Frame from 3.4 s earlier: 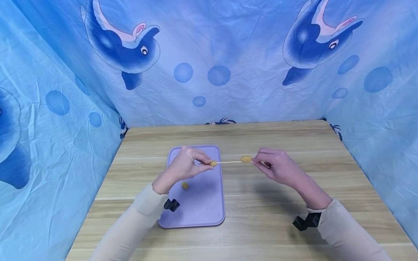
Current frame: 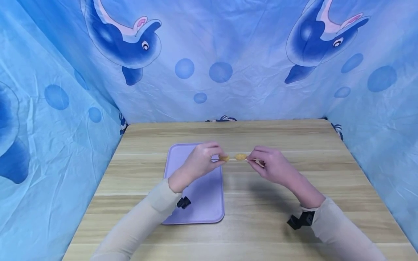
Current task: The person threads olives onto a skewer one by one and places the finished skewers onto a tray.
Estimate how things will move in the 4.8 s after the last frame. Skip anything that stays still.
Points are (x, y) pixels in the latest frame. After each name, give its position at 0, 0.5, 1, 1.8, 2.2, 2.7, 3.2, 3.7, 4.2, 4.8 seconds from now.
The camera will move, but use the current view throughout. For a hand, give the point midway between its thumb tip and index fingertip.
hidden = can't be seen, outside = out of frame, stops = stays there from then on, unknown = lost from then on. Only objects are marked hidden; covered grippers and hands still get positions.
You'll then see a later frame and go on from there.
thin wooden skewer: (234, 159) (241, 156) (246, 156) (244, 163) (245, 162) (249, 156) (249, 154) (246, 156) (242, 157) (241, 157)
yellow-green olive: (241, 157) (250, 154) (256, 155) (254, 160) (255, 160) (259, 154) (258, 153) (255, 155) (251, 155) (249, 156)
yellow-green olive: (225, 158) (234, 154) (239, 155) (238, 160) (238, 160) (242, 155) (241, 153) (238, 155) (234, 155) (232, 156)
yellow-green olive: hidden hidden (189, 171) (191, 170) (207, 154) (207, 151) (205, 152) (206, 154) stops
left hand: (223, 160) (218, 155) (190, 146) (187, 171) (204, 157) (205, 152) (203, 153) (205, 156) (205, 158) (206, 159)
right hand: (246, 163) (255, 161) (261, 161) (259, 167) (260, 166) (265, 161) (263, 159) (260, 161) (255, 162) (253, 162)

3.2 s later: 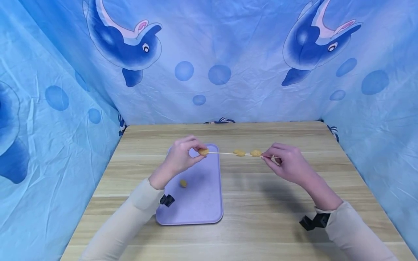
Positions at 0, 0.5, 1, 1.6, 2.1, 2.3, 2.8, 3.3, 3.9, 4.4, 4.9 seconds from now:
thin wooden skewer: (247, 154) (244, 156) (240, 157) (239, 157) (239, 157) (239, 158) (238, 157) (238, 158) stops
yellow-green olive: (256, 153) (253, 155) (249, 155) (247, 156) (247, 155) (247, 155) (246, 156) (246, 156) stops
yellow-green olive: (240, 153) (237, 155) (232, 155) stops
left hand: (202, 153) (204, 156) (204, 158) (205, 160) (205, 162) (205, 163) (204, 159) (206, 159) (208, 159) stops
right hand: (261, 159) (258, 161) (253, 162) (251, 162) (252, 162) (252, 162) (251, 163) (250, 163) (253, 163) stops

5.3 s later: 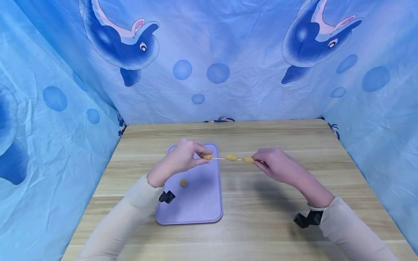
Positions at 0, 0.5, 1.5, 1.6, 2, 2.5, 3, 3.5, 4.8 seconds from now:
yellow-green olive: (207, 157) (207, 156) (208, 158) (211, 159) (211, 158) (213, 157) (213, 156) (212, 157) (218, 156)
left hand: (207, 160) (208, 159) (209, 161) (211, 161) (212, 162) (214, 160) (215, 159) (214, 160) (227, 159)

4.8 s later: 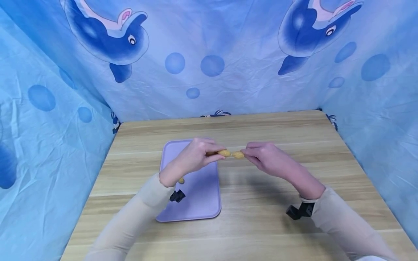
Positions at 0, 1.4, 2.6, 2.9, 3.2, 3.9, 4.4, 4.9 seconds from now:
thin wooden skewer: (231, 155) (241, 148) (233, 149) (232, 149) (233, 150) (228, 151) stops
yellow-green olive: (238, 154) (254, 146) (247, 150) (247, 151) (248, 151) (244, 153) stops
yellow-green olive: (225, 153) (239, 145) (234, 146) (234, 147) (234, 149) (230, 150) stops
yellow-green olive: (213, 153) (224, 146) (217, 145) (217, 145) (218, 146) (214, 149) stops
yellow-green olive: (182, 181) (180, 181) (191, 148) (192, 148) (191, 149) (193, 152) (197, 153) (198, 155)
left hand: (222, 156) (178, 184) (191, 148) (192, 149) (192, 150) (194, 153) (197, 155) (199, 156)
right hand: (241, 159) (258, 150) (251, 155) (251, 155) (252, 156) (248, 157) stops

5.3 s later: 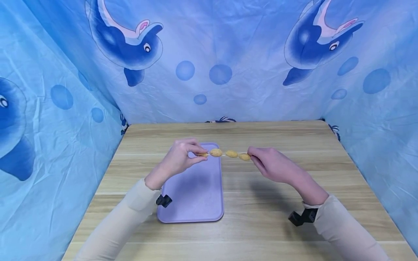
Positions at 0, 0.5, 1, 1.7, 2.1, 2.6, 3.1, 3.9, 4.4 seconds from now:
thin wooden skewer: (230, 155) (229, 156) (228, 155) (228, 156) (229, 154) (230, 154) (224, 158) (203, 173) (199, 184)
yellow-green olive: (244, 157) (244, 158) (243, 156) (242, 157) (243, 156) (245, 157) (233, 162) (208, 177) (200, 186)
yellow-green olive: (231, 154) (231, 155) (230, 154) (229, 155) (230, 152) (232, 153) (224, 158) (200, 170) (195, 177)
yellow-green olive: (216, 152) (216, 154) (214, 152) (214, 152) (215, 151) (217, 150) (210, 153) (193, 165) (191, 168)
yellow-green olive: (204, 154) (204, 156) (205, 153) (204, 155) (205, 152) (207, 150) (203, 146) (190, 159) (192, 160)
left hand: (203, 157) (204, 159) (205, 157) (204, 157) (205, 154) (206, 149) (201, 145) (188, 144) (186, 147)
right hand: (248, 161) (249, 163) (247, 161) (247, 162) (246, 160) (247, 160) (237, 165) (211, 181) (201, 194)

